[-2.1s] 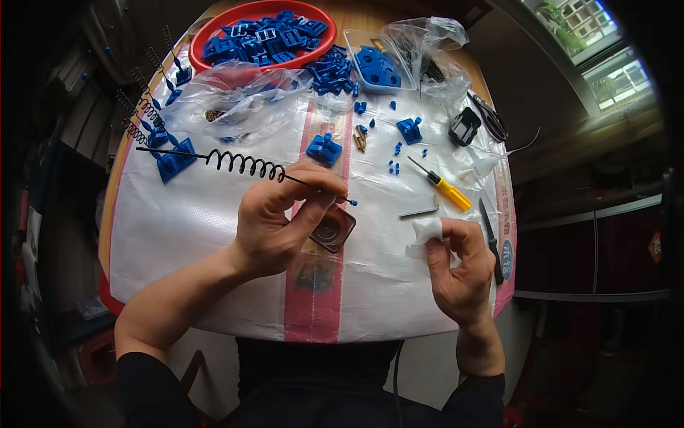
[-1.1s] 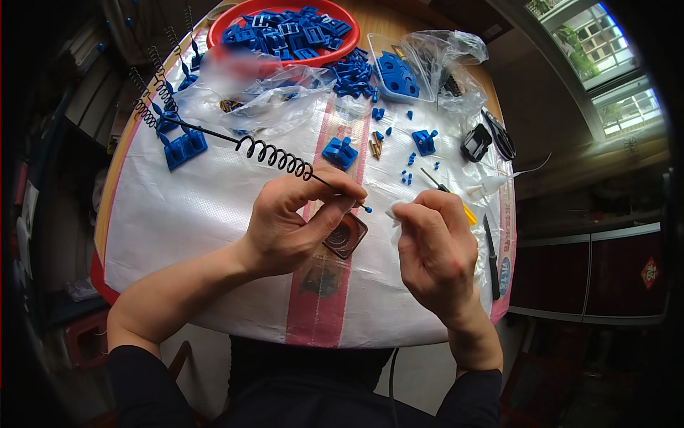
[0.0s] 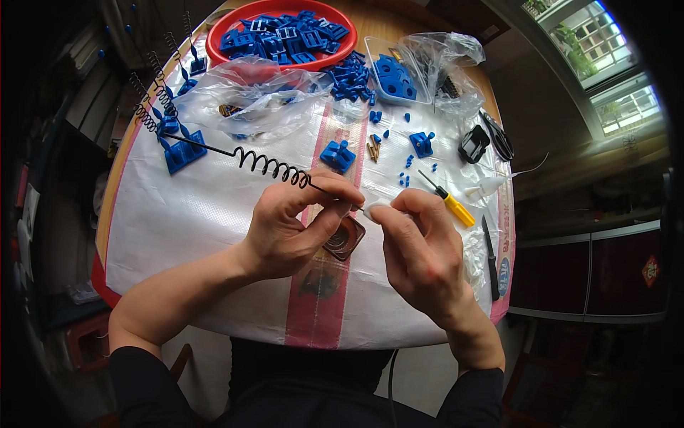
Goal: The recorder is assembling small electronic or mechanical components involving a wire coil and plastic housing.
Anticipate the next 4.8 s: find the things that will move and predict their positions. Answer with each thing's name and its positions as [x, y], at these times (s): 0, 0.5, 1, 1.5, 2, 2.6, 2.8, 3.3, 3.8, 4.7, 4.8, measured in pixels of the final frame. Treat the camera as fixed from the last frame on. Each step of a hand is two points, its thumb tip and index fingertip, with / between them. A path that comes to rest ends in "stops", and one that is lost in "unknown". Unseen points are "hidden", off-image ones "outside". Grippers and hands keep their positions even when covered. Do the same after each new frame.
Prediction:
black coiled wire antenna with blue tip: [274, 168] [273, 135] [273, 131] [267, 129] [264, 75] [316, 110] [316, 120] [316, 132] [318, 135] [318, 145] [317, 143]
white tissue: [374, 209] [475, 242] [468, 246] stops
brown square jar: [342, 238] [342, 238] [342, 238] [349, 231] [358, 230] stops
left hand: [338, 203]/[356, 201] [335, 187]/[350, 177] [331, 181]/[343, 173] [325, 177]/[336, 170] [316, 134]/[330, 128] [356, 179]/[366, 176] [358, 186]/[370, 184] [363, 204]/[373, 206] [361, 215]/[376, 214] [359, 217]/[374, 218] [359, 216]/[370, 219]
right hand: [392, 228]/[382, 207] [474, 255]/[474, 249] [368, 235]/[381, 213] [350, 257]/[368, 213] [383, 217]/[391, 199] [374, 227]/[384, 210] [374, 226]/[383, 216] [376, 233]/[383, 225] [376, 240]/[384, 230] [371, 244]/[381, 235] [370, 245]/[380, 234]

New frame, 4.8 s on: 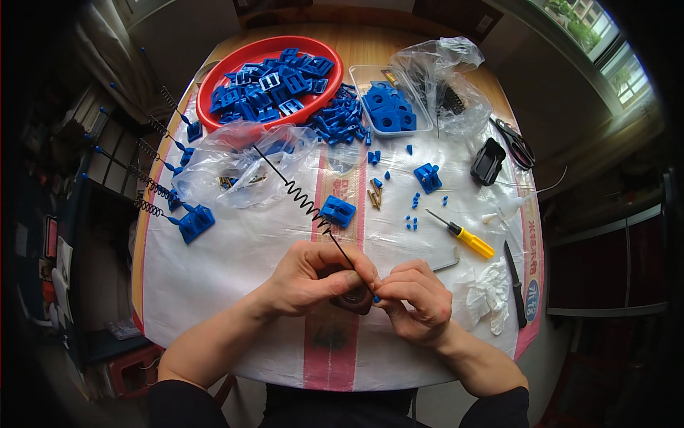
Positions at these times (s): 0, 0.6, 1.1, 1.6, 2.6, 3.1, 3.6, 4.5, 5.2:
black coiled wire antenna with blue tip: [309, 209] [312, 211] [313, 212] [314, 211] [314, 206] [314, 206] [315, 206] [321, 203] [323, 202]
right hand: [376, 299]/[381, 292] [376, 301]/[383, 293] [376, 301]/[384, 293] [377, 301]/[384, 293] [376, 299]/[384, 291] [375, 302]/[389, 298] [373, 303]/[394, 302] stops

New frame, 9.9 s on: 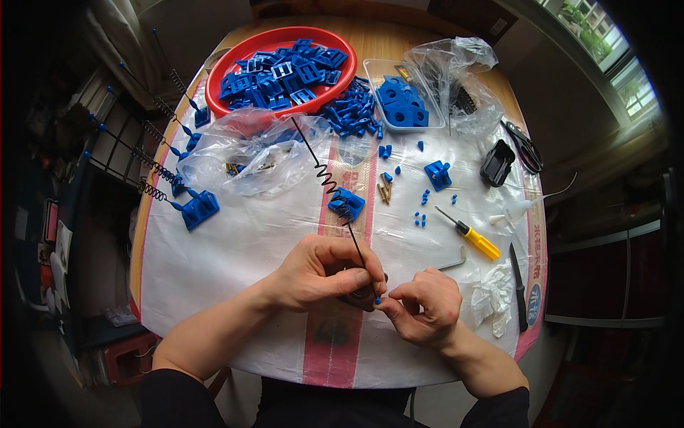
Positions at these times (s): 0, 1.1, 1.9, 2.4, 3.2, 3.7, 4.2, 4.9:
black coiled wire antenna with blue tip: [335, 194] [324, 197] [326, 196] [326, 196] [307, 211] [321, 204] [328, 208] [331, 210]
right hand: [376, 301]/[397, 301] [381, 295]/[398, 299] [382, 294]/[395, 295] [382, 294]/[396, 292] [391, 286]/[399, 281] [399, 279]/[407, 278] [404, 275]/[410, 275] [414, 268]/[420, 266]

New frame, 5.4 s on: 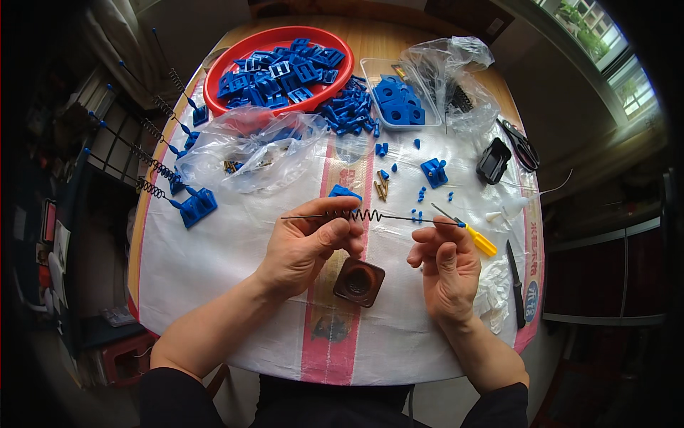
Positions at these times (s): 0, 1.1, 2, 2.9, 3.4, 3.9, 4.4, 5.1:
black coiled wire antenna with blue tip: [361, 215] [386, 258] [382, 281] [386, 248] [387, 253] [385, 248] [379, 269] [376, 286]
left hand: [340, 222]/[354, 202] [348, 252]/[387, 248] [352, 268]/[383, 274] [352, 253]/[381, 232] [348, 245]/[389, 239] [343, 233]/[382, 237] [347, 243]/[373, 260] [350, 256]/[373, 279]
right hand: [448, 247]/[437, 220] [446, 265]/[411, 250] [440, 266]/[406, 272] [437, 262]/[410, 239] [437, 264]/[409, 248] [438, 260]/[410, 244] [432, 264]/[402, 265] [427, 276]/[397, 283]

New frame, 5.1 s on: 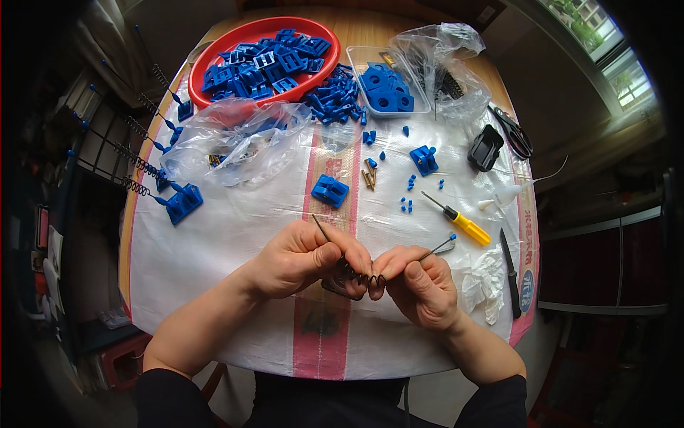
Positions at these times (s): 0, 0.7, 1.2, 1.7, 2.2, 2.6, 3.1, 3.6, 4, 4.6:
black coiled wire antenna with blue tip: [364, 278] [371, 246] [376, 233] [378, 236] [370, 256] [369, 276] [365, 288] [365, 292] stops
left hand: [336, 248]/[361, 271] [329, 231]/[366, 237] [348, 237]/[369, 214] [334, 225]/[367, 219] [333, 233]/[363, 244] [335, 248]/[355, 261] [335, 258]/[356, 275] stops
right hand: [418, 267]/[386, 275] [423, 260]/[396, 247] [425, 248]/[410, 228] [435, 251]/[411, 233] [432, 256]/[397, 252] [426, 262]/[392, 268] [420, 270]/[387, 282] [417, 274]/[386, 286] stops

